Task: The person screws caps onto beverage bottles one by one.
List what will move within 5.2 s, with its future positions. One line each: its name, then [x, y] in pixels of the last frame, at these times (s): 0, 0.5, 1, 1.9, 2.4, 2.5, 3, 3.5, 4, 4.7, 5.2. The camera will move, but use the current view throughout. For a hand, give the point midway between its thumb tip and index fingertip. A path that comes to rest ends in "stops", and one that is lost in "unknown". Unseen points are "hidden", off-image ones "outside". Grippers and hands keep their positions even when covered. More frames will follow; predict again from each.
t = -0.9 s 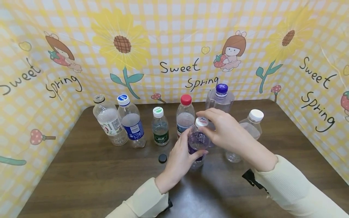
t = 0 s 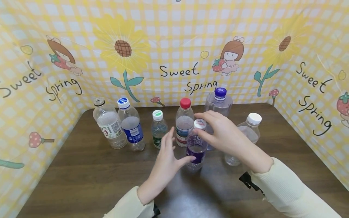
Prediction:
clear bottle with white patterned label: [110, 125] [110, 125] [110, 125] [110, 123] [110, 123] [110, 123] [109, 128] [110, 136] [133, 143] [166, 153] [173, 154]
black bottle cap: [162, 161] [162, 161] [162, 161] hidden hidden hidden [155, 163] [159, 160] [169, 146] [174, 127] [173, 132]
left hand: [177, 140] [131, 125] [90, 113] [99, 118] [101, 120] [101, 120] [100, 123] [101, 133] [125, 141] [158, 151] [165, 152]
right hand: [189, 123] [184, 118] [154, 155] [150, 163] [155, 164] [155, 164] [150, 161] [151, 159] [159, 145] [165, 127] [167, 129]

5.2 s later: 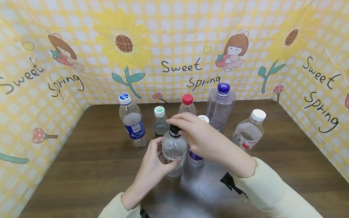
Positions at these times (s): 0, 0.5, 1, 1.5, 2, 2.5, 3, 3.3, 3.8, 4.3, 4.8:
right hand: [168, 126] [168, 129] [163, 131] [164, 130] [163, 131] [161, 130] [161, 133] [159, 126] [163, 133] stops

